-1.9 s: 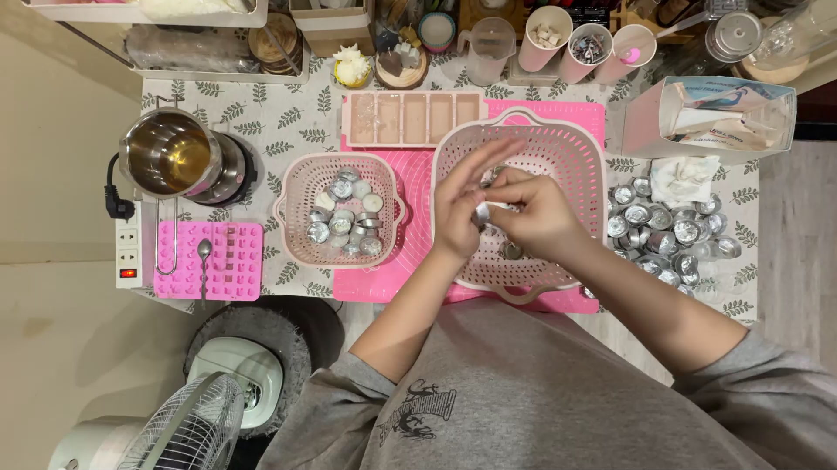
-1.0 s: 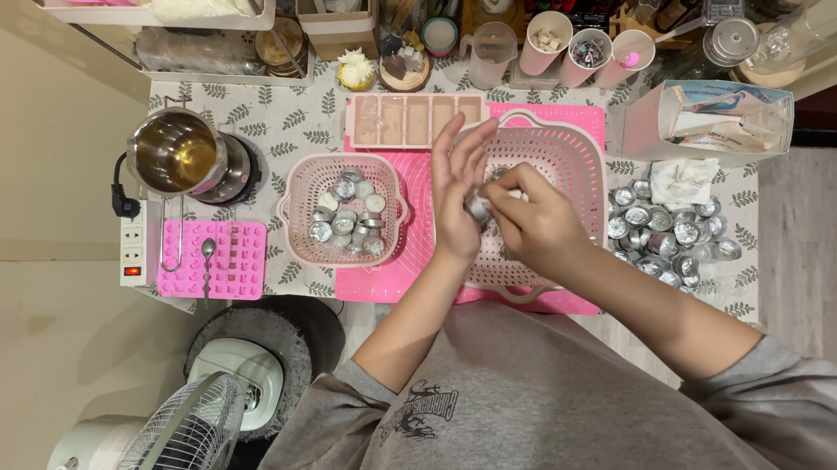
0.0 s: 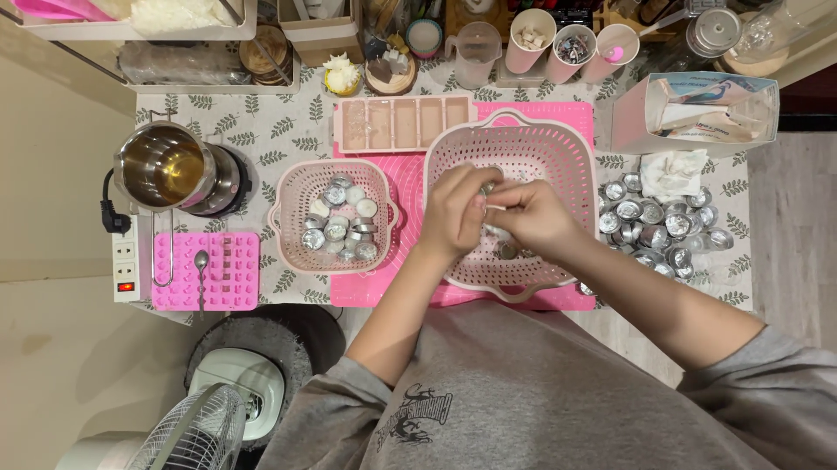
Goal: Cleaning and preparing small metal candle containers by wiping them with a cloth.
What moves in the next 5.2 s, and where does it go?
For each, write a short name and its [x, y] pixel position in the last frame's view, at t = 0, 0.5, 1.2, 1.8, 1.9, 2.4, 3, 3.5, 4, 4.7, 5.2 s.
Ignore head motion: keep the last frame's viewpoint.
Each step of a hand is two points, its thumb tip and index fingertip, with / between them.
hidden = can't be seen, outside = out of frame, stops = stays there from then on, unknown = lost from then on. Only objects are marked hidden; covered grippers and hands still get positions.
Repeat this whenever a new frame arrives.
small aluminum tealight cup: [485, 192] hidden hidden hidden hidden [469, 199] [479, 215] [498, 220] [495, 212] [502, 222] [506, 217]
crumpled white tissue: [493, 225] hidden hidden [511, 241] [514, 240] [548, 210] [571, 195] [556, 186] [540, 202] [539, 212] [543, 197]
left hand: [484, 195]/[494, 178] [482, 189]/[488, 150] [493, 174]/[516, 164] [501, 213]/[534, 202] [504, 214]/[536, 204] [453, 179]/[486, 155] [462, 171]/[483, 192] [481, 169]/[510, 197] [471, 164]/[501, 188] [487, 172]/[503, 200] [507, 184]/[511, 198]
right hand: [486, 215]/[478, 209] [480, 216]/[468, 205] [495, 210]/[492, 203] [498, 228]/[496, 225] [501, 228]/[500, 228] [551, 197]/[536, 206] [577, 181]/[576, 179] [545, 198]/[567, 164] [533, 202]/[541, 177] [544, 212]/[538, 198] [558, 221]/[534, 212]

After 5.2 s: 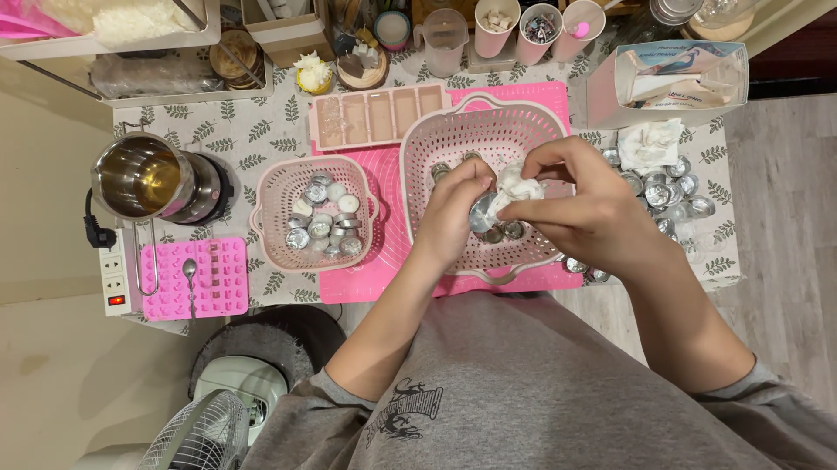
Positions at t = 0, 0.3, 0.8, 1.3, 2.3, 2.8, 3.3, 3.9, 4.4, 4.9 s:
small aluminum tealight cup: [485, 213] [482, 214] [483, 213] [481, 213] [539, 205] [545, 240] [531, 201] [515, 187] [515, 217] [510, 217]
crumpled white tissue: [515, 192] [519, 195] [515, 187] [503, 191] [495, 205] [500, 250] [513, 246] [499, 224] [476, 226] [474, 228]
left hand: [483, 180]/[489, 193] [484, 180]/[496, 192] [482, 180]/[481, 199] [478, 173]/[475, 196] [487, 203]/[500, 179] [496, 236]/[516, 220] [505, 230]/[509, 205] [490, 210]/[497, 185] [479, 210]/[498, 196] [477, 214]/[493, 204]
right hand: [533, 215]/[506, 208] [534, 208]/[529, 173] [517, 205]/[526, 167] [496, 211]/[513, 179] [523, 201]/[514, 184] [531, 238]/[522, 212] [569, 205]/[534, 193] [547, 172]/[510, 184] [540, 200]/[532, 222] [536, 207]/[528, 224]

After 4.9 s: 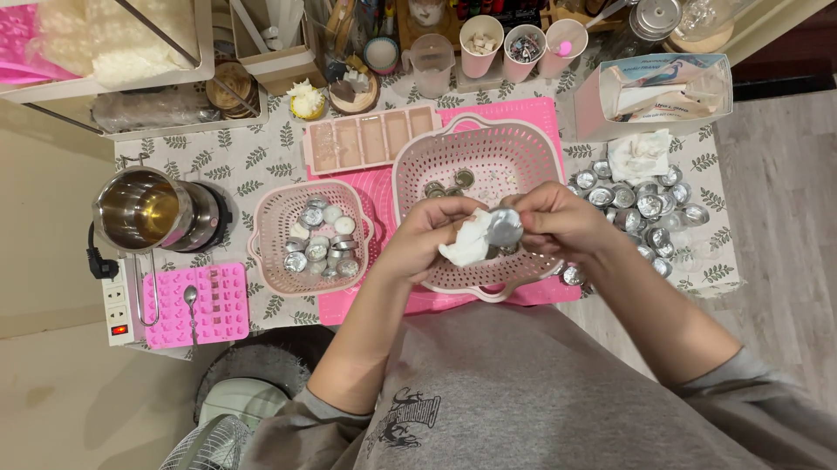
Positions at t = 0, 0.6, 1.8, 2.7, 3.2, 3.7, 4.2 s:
small aluminum tealight cup: [504, 227] [506, 228] [512, 208] [530, 220] [554, 238] [635, 226] hidden
crumpled white tissue: [468, 239] [472, 239] [498, 232] [489, 212] [498, 220] [504, 218] [531, 223]
left hand: [470, 225]/[486, 214] [476, 219]/[488, 211] [492, 232]/[486, 211] [476, 206]/[464, 178] [479, 212]/[488, 184] [476, 212]/[483, 189] [498, 217]/[504, 192]
right hand: [527, 216]/[522, 233] [530, 216]/[511, 230] [528, 210]/[502, 209] [546, 238]/[547, 227] [582, 266]/[560, 251] [637, 241]/[633, 230] [644, 248]/[651, 236]

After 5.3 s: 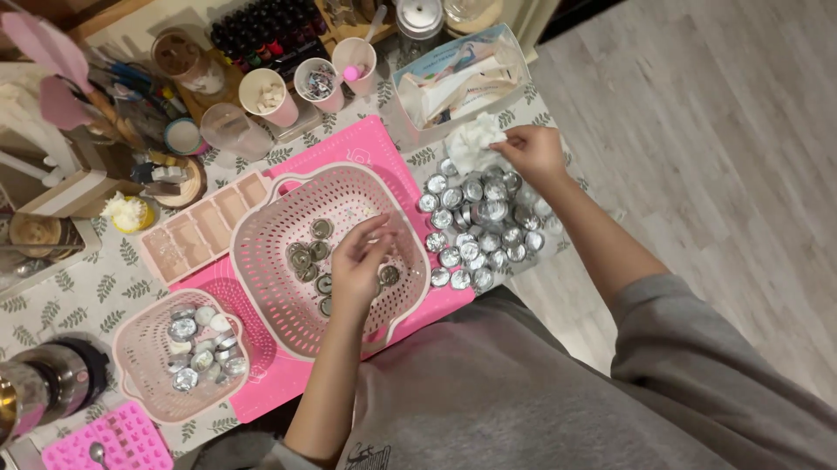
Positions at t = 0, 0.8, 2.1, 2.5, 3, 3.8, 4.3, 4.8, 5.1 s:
crumpled white tissue: [480, 136] [463, 141] stops
white tissue sheet: hidden [457, 90] [434, 144] [383, 229] [311, 229] [325, 236] [315, 252] [307, 247] [310, 276]
left hand: [389, 240]/[386, 218] [381, 228]/[377, 211] [392, 176]/[386, 155] [351, 222]/[356, 207] [271, 246]/[278, 266] [272, 278]/[255, 236] [290, 265]/[292, 256] [261, 273]/[252, 257] [249, 269]/[241, 237]
right hand: [493, 144]/[503, 135] [497, 84]/[496, 74] [490, 74]/[462, 79] [386, 203]/[374, 193] [318, 220]/[328, 222] [298, 217]/[280, 207] [316, 240]/[310, 237] [310, 242]/[299, 236] [310, 260]/[289, 272]

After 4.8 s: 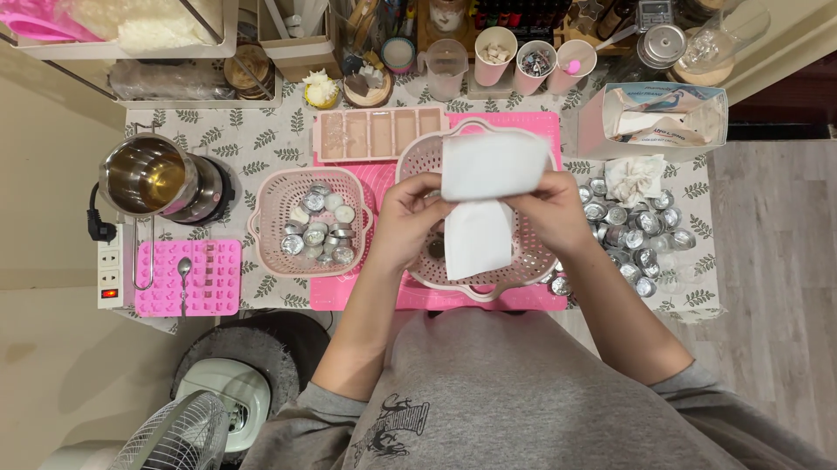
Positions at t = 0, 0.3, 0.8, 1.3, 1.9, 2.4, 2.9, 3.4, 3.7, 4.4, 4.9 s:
white tissue sheet: [484, 200] [480, 226] [485, 228] [483, 237] [475, 227] [462, 222] [424, 235] [440, 248] [440, 242] [413, 242] [404, 236]
left hand: [451, 202]/[450, 184] [445, 193]/[449, 163] [464, 213]/[468, 194] [458, 205]/[460, 206] [458, 210]/[467, 212] [441, 208]/[445, 207] [396, 229]/[366, 209] [418, 243]/[384, 211] [400, 224]/[402, 220] [376, 224]/[374, 212] [363, 223]/[362, 223]
right hand: [503, 196]/[498, 186] [510, 210]/[497, 211] [516, 202]/[500, 174] [483, 205]/[478, 210] [485, 195]/[477, 212] [466, 198]/[453, 196] [430, 215]/[414, 209] [428, 217]/[431, 222] [423, 204]/[424, 208] [390, 215]/[388, 206] [380, 234]/[374, 224]

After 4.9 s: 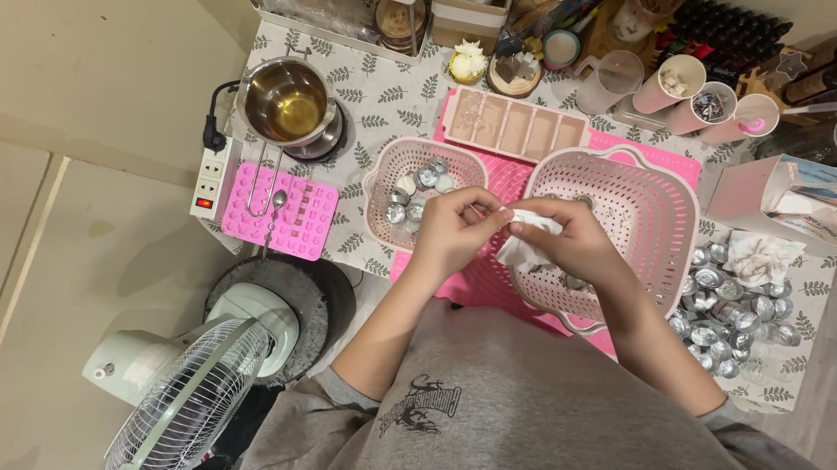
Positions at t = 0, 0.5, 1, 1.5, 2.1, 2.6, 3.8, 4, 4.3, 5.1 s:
white tissue sheet: [527, 238] [519, 236] [529, 226] [530, 225] [609, 248] hidden [625, 275] [629, 275] [631, 272] [635, 265]
small aluminum tealight cup: hidden hidden hidden [419, 196] [556, 222] [617, 239] [601, 235] [601, 227] [609, 229] [620, 230]
left hand: [506, 214]/[502, 213] [478, 223]/[478, 223] [390, 218]/[386, 200] [423, 209]/[416, 182] [581, 251]/[578, 217] [631, 260]/[635, 227] [603, 200]/[613, 219] [596, 203]/[609, 208] [613, 197]/[636, 212] [634, 200]/[648, 203]
right hand: [514, 230]/[506, 217] [511, 222]/[503, 221] [531, 199]/[522, 200] [529, 200]/[519, 203] [598, 236]/[606, 219] [654, 269]/[652, 240] [627, 256]/[611, 238] [635, 259]/[632, 233] [628, 261]/[629, 228] [645, 251]/[648, 227]

